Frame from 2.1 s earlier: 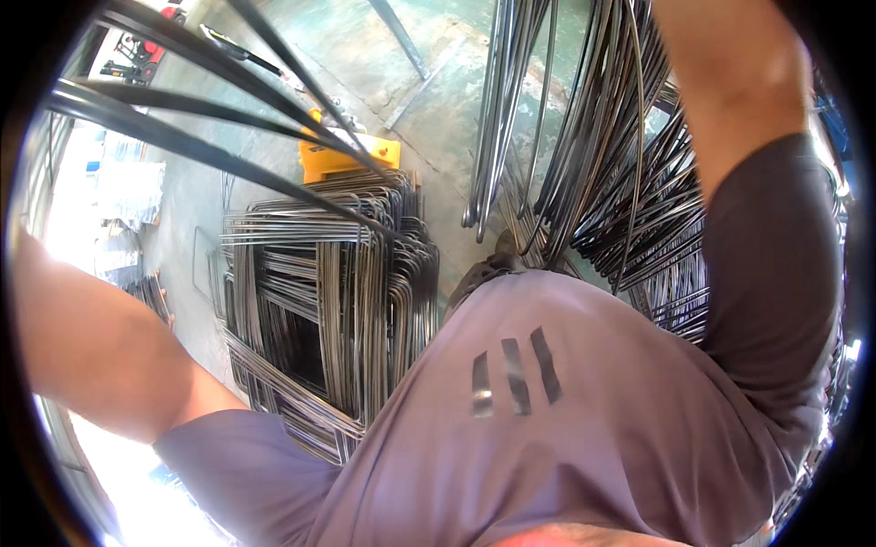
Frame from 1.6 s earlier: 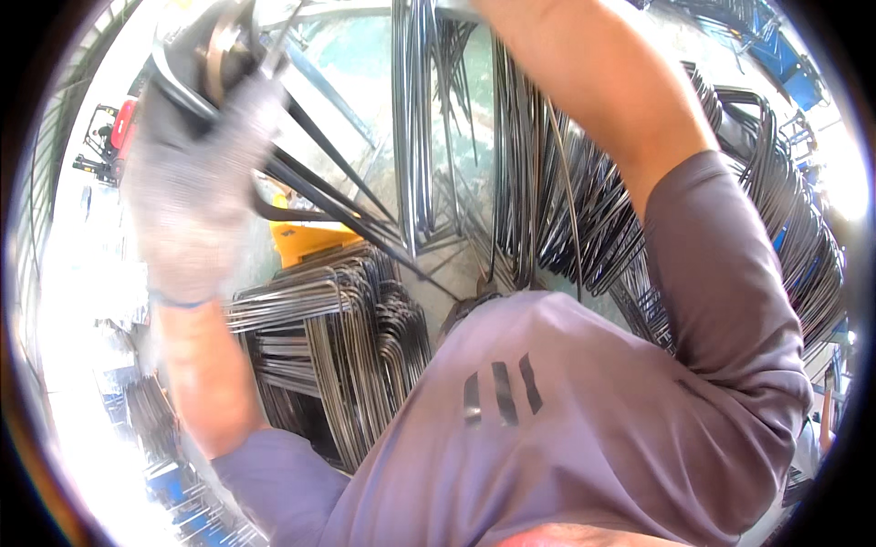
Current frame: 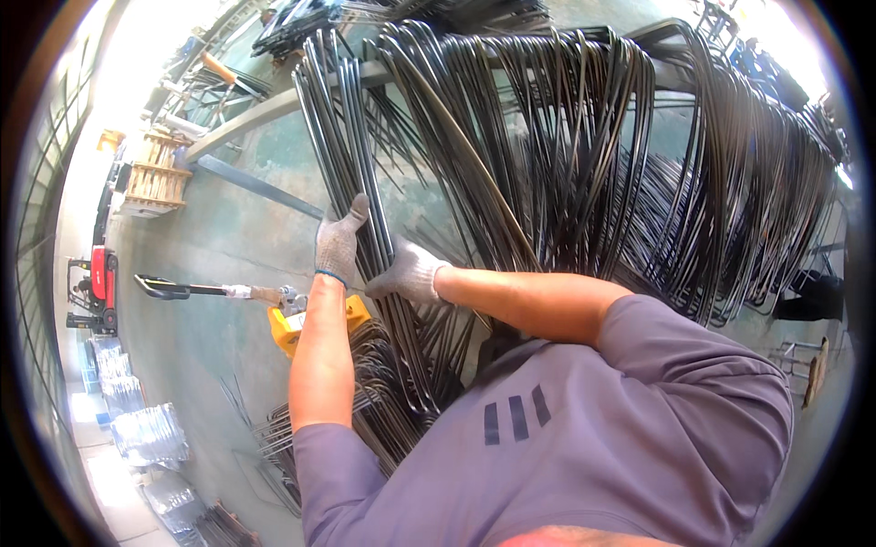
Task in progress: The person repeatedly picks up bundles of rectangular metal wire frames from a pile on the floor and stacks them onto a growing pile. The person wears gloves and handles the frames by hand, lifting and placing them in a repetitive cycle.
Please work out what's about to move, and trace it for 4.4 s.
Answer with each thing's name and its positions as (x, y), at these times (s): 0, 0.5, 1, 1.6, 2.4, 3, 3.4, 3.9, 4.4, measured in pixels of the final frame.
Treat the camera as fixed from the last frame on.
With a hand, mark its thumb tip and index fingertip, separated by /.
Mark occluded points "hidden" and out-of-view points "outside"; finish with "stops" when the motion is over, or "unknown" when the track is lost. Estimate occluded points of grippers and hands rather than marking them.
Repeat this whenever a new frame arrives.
bundle of bent dark metal wire frames: (361, 205) (367, 233) (370, 216) (365, 214) (368, 205) (459, 225) (451, 200) (436, 162) (439, 132)
left hand: (362, 196)/(364, 202) (320, 184)/(369, 182) (367, 199)/(389, 191) (393, 233)/(401, 222) (387, 205)/(397, 197) (435, 175)/(448, 173) (393, 126)/(410, 122) (413, 119)/(423, 118) (299, 80)/(295, 78)
right hand: (370, 291)/(377, 252) (398, 335)/(413, 287) (393, 339)/(389, 300) (410, 365)/(390, 332) (404, 335)/(392, 303) (476, 306)/(463, 283) (483, 314)/(470, 282) (446, 250)/(477, 201) (452, 217)/(489, 178)

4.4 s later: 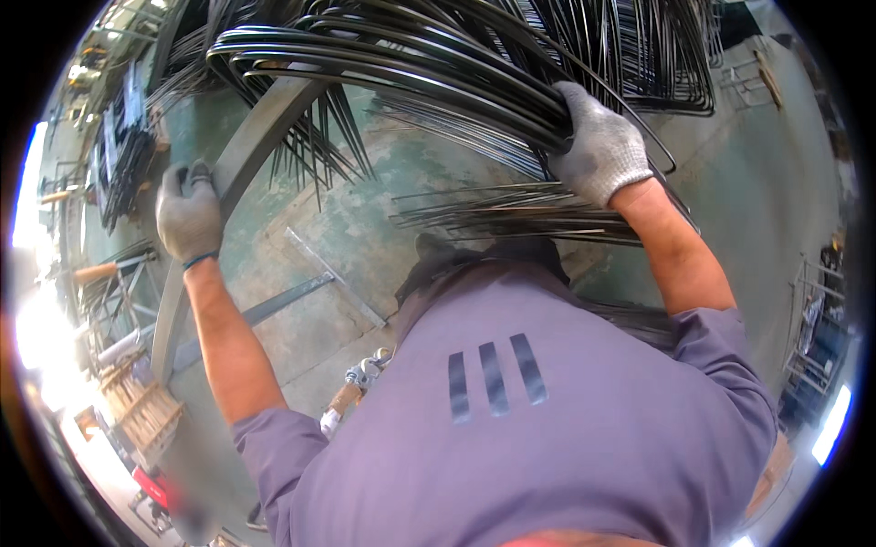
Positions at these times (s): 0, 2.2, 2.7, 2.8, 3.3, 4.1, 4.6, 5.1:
bundle of bent dark metal wire frames: (431, 79) (469, 37) outside outside (594, 86) hidden hidden hidden
bundle of bent dark metal wire frames: hidden hidden hidden hidden (652, 361) (660, 367) (638, 360) (627, 351)
left hand: (203, 157)/(193, 162) (452, 1)/outside outside outside (608, 132)/(604, 142) (698, 354)/(701, 355) (652, 334)/(646, 346) (657, 335)/(651, 341)
right hand: (554, 144)/(561, 84) (486, 77)/(516, 46) outside outside (654, 187)/(663, 187) (619, 351)/(617, 358) (632, 341)/(628, 342) (534, 353)/(484, 358)

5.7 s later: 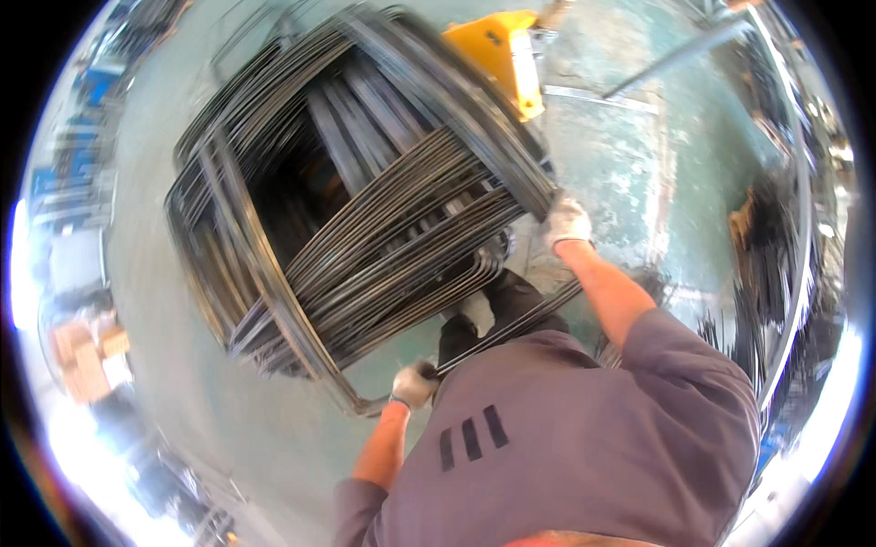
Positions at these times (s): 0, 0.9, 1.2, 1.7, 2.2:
bundle of bent dark metal wire frames: (500, 332) (526, 333) (550, 372) (627, 401) (661, 448)
left hand: (441, 380)/(429, 367) (333, 355)/(322, 352) (339, 332)/(323, 325) (454, 271)/(437, 254) (563, 295)/(558, 285)
right hand: (545, 218)/(560, 196) (563, 238)/(566, 224) (624, 285)/(633, 263) (755, 365)/(769, 345) (767, 444)/(775, 435)

